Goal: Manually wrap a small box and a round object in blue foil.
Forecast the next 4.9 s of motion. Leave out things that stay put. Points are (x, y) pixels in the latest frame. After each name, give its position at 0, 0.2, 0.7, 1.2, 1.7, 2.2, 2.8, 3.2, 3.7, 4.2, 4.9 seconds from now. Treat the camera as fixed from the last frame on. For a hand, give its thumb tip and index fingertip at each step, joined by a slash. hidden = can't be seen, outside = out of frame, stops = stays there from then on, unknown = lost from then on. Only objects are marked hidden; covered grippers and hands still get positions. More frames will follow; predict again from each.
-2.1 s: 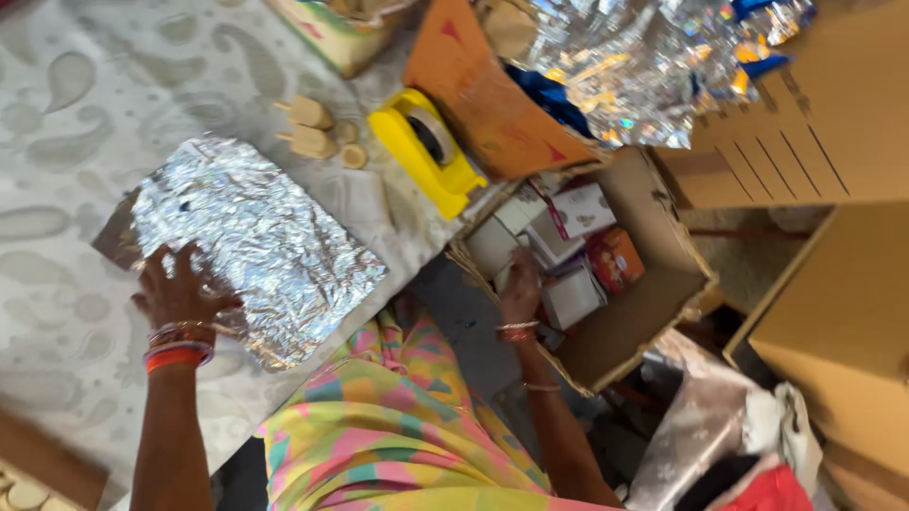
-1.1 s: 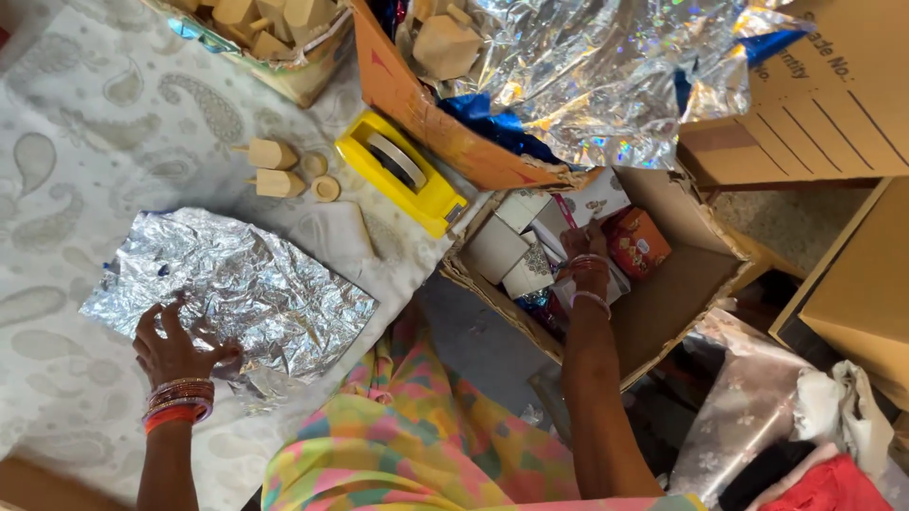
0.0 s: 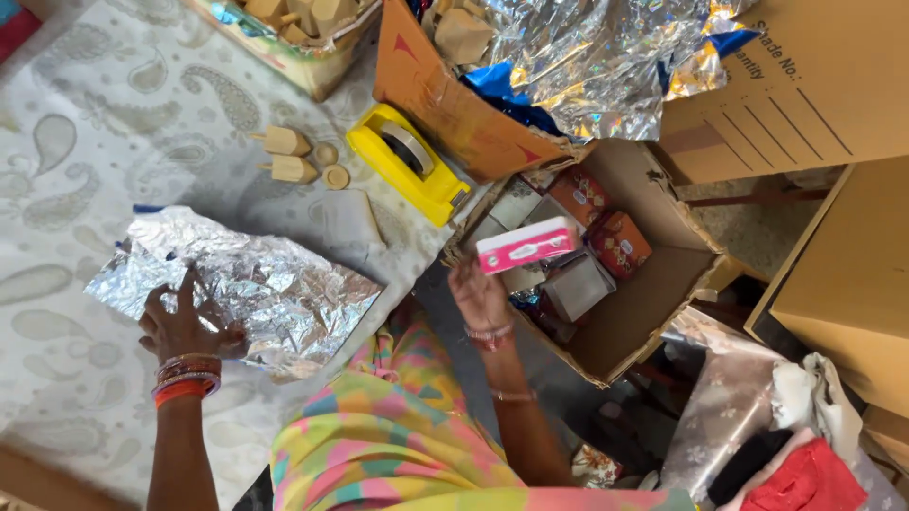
blue and silver foil sheet: (239, 291) (244, 297) (237, 309) (238, 285) (234, 287) (242, 297) (214, 264) (195, 257) stops
white and pink box lid: (527, 244) (542, 230) (534, 188) (544, 200) (593, 226) (311, 273) (270, 306) (271, 293) (260, 297) (242, 307) (204, 305)
left hand: (243, 338)/(195, 275) (248, 338)/(198, 276) (244, 338)/(190, 276) (250, 343)/(196, 278) (248, 337)/(195, 283) (269, 341)/(223, 297) (272, 347)/(222, 298) (240, 334)/(215, 295) (243, 322)/(223, 313) (266, 305)/(224, 309) (278, 301)/(190, 315)
right hand: (486, 268)/(477, 257) (502, 255)/(498, 245) (561, 216)/(550, 223) (553, 199)/(546, 212) (589, 233)/(576, 221) (343, 250)/(334, 235) (300, 279)/(308, 264) (299, 262)/(299, 250) (294, 269)/(291, 248) (273, 243)/(276, 262) (275, 261)/(265, 253)

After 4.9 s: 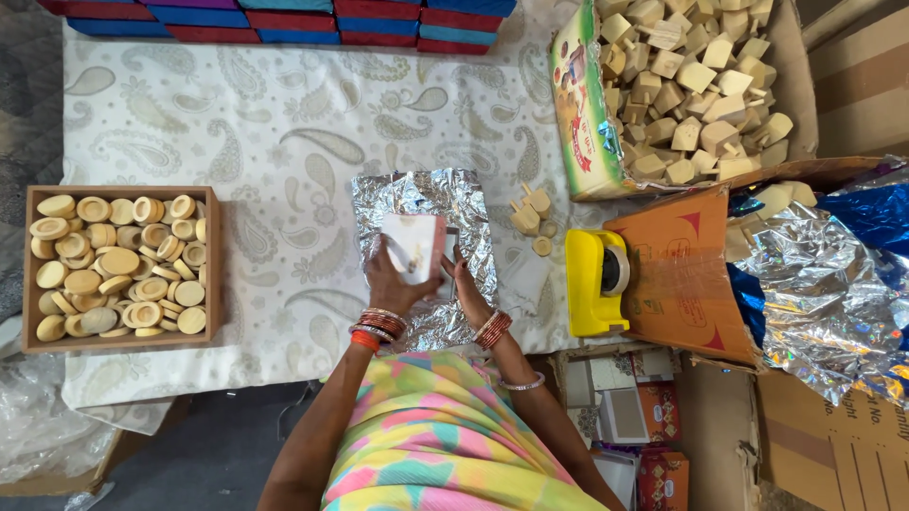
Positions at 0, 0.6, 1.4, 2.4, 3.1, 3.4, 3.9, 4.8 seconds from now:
white and pink box lid: (413, 247) (361, 253) (365, 257) stops
white box base tray: (438, 281) (425, 261) stops
wooden spinning top: (525, 219) (526, 213) (415, 241) stops
wooden spinning top: (538, 200) (538, 200) (538, 200) (538, 200) (538, 200) (528, 197) (508, 209) (412, 282)
left hand: (440, 287)/(380, 239) (374, 270)/(358, 251) stops
right hand: (464, 262)/(447, 249) (523, 224)/(541, 195) (424, 254)/(407, 242) (416, 256)/(409, 233) (426, 257)/(403, 236) (517, 199)/(539, 169) (508, 223)/(516, 194) (418, 297)/(404, 272)

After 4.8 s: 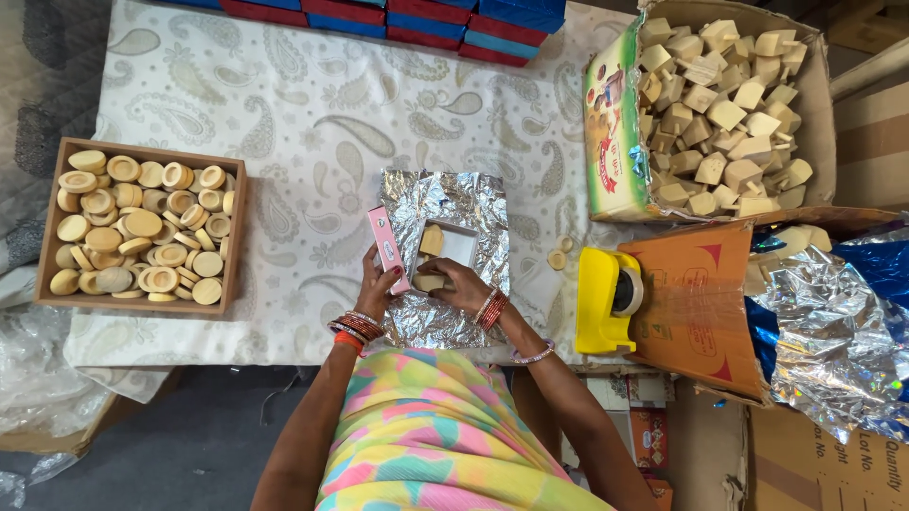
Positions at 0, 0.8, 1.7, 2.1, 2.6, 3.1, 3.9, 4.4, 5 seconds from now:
white and pink box lid: (389, 250) (388, 250) (389, 250) (388, 252) (389, 252) (391, 253) (398, 249) (447, 247) (449, 254)
white box base tray: (446, 257) (446, 257) (446, 257) (446, 257) (446, 257) (446, 257) (447, 263) (450, 276) (453, 291)
round wooden disc: (565, 243) (565, 243) (475, 243) (454, 242) (458, 246) (458, 246) (458, 246) hidden hidden
round wooden disc: (557, 260) (557, 260) (557, 260) (557, 260) (560, 260) (481, 254) (456, 272) hidden hidden
left hand: (397, 270)/(379, 242) (397, 270)/(379, 243) (397, 271)/(379, 243) (397, 272)/(379, 244) (399, 272)/(382, 245) (400, 274)/(383, 245) (406, 271)/(383, 246) (473, 291)/(423, 228) (433, 266)/(411, 237)
right hand: (433, 297)/(422, 269) (453, 279)/(441, 260) (468, 252)/(471, 226) (456, 257)/(450, 229) (555, 261)/(568, 246) (481, 260)/(487, 231) (464, 268)/(464, 245) (472, 274)/(483, 249) (474, 269)/(482, 249)

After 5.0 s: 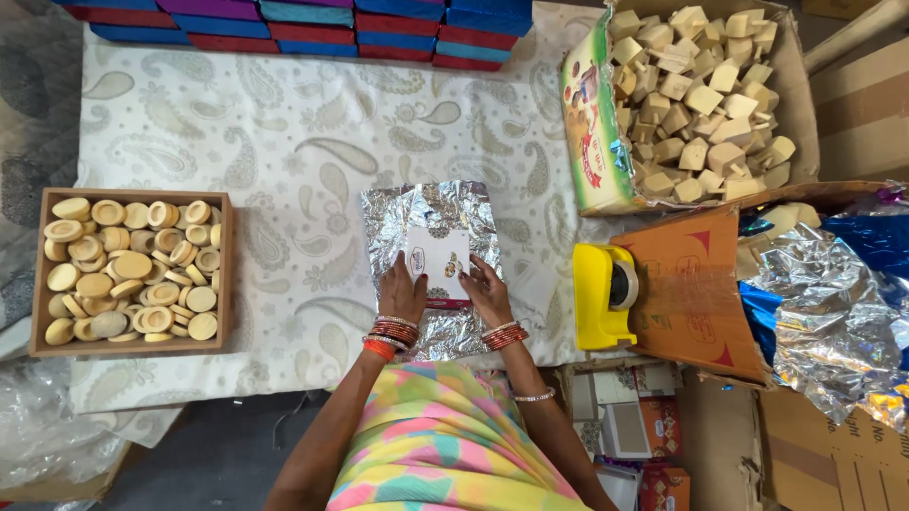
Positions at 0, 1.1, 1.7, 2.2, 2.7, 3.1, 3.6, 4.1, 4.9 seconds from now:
blue and silver foil sheet: (430, 216) (430, 216) (430, 216) (430, 216) (430, 216) (437, 254) (432, 238) (433, 250) (432, 248)
white and pink box lid: (438, 264) (437, 272) (439, 271) (436, 271) (389, 259) (354, 297) (404, 286) (402, 275) (396, 269)
left hand: (422, 278)/(397, 251) (420, 300)/(401, 284) (425, 309)/(408, 288) (428, 305)/(418, 298) (367, 298)/(360, 281) (320, 325)/(319, 307) (367, 293)/(367, 279) (370, 280)/(369, 268) (362, 276)/(353, 262)
right hand: (463, 277)/(470, 256) (461, 302)/(468, 282) (461, 302)/(471, 276) (461, 297)/(470, 273) (449, 262)/(448, 248) (425, 207)/(415, 195) (436, 201)/(434, 198) (455, 195)/(453, 192) (539, 387)/(537, 387)

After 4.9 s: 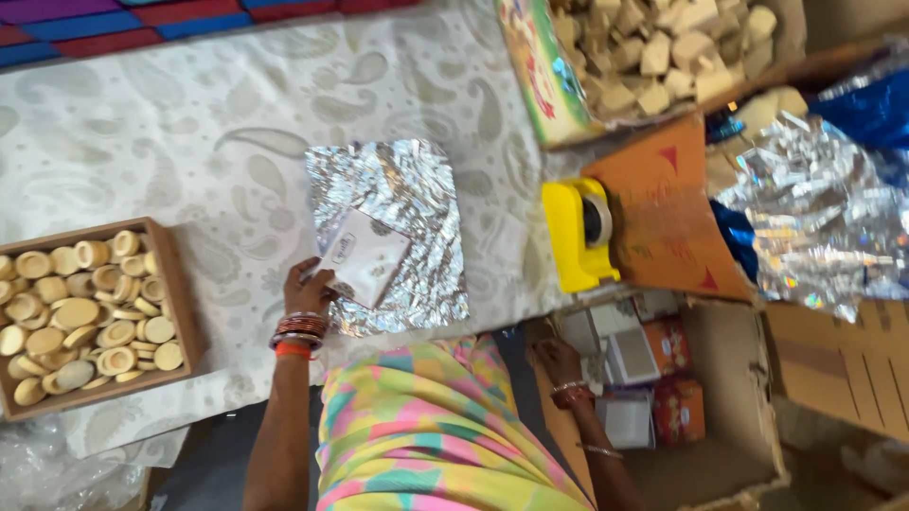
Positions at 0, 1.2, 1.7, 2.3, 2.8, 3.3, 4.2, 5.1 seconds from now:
blue and silver foil sheet: (398, 227) (445, 194) (468, 181) (406, 209) (409, 243) (397, 253) (386, 227) (403, 231)
white and pink box lid: (365, 257) (321, 271) (393, 240) hidden hidden hidden hidden hidden
left hand: (329, 272)/(318, 259) (286, 303)/(270, 294) (363, 247)/(351, 236) (368, 240)/(357, 235) (353, 250)/(326, 244) (345, 249)/(340, 241) (353, 255)/(358, 260) (367, 224)/(326, 205)
right hand: (536, 345)/(535, 345) (515, 182)/(523, 177) (453, 209)/(449, 199) (386, 286)/(380, 274) (440, 206)/(450, 172) (428, 224)/(409, 189) (406, 186)/(417, 185) (454, 200)/(481, 176)

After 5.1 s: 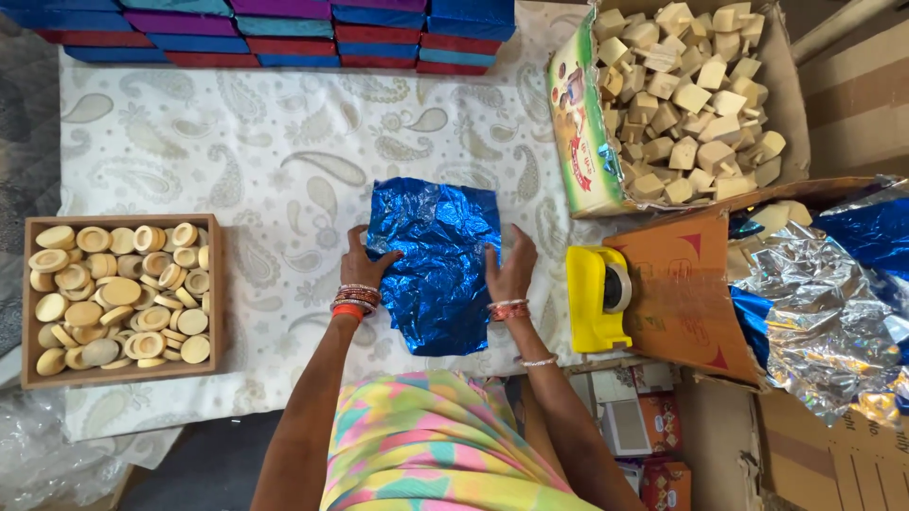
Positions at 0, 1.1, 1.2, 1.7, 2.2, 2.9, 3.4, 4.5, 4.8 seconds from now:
blue and silver foil sheet: (435, 264) (419, 264) (420, 265) (426, 258) (413, 276) (419, 284) (417, 270) (439, 238) (441, 254)
left hand: (401, 253)/(366, 229) (380, 288)/(424, 308) (372, 290)/(424, 307) (355, 299)/(404, 291) (347, 266)/(376, 249) (363, 241)/(354, 237) (329, 257)/(330, 264) (388, 348)/(389, 301) (377, 317)/(393, 300)
right hand: (487, 243)/(514, 225) (409, 268)/(411, 238) (413, 254)/(420, 242) (417, 244)/(419, 232) (493, 235)/(466, 268) (467, 231)/(475, 220) (479, 186)/(480, 182) (413, 287)/(423, 226) (423, 316)/(417, 246)

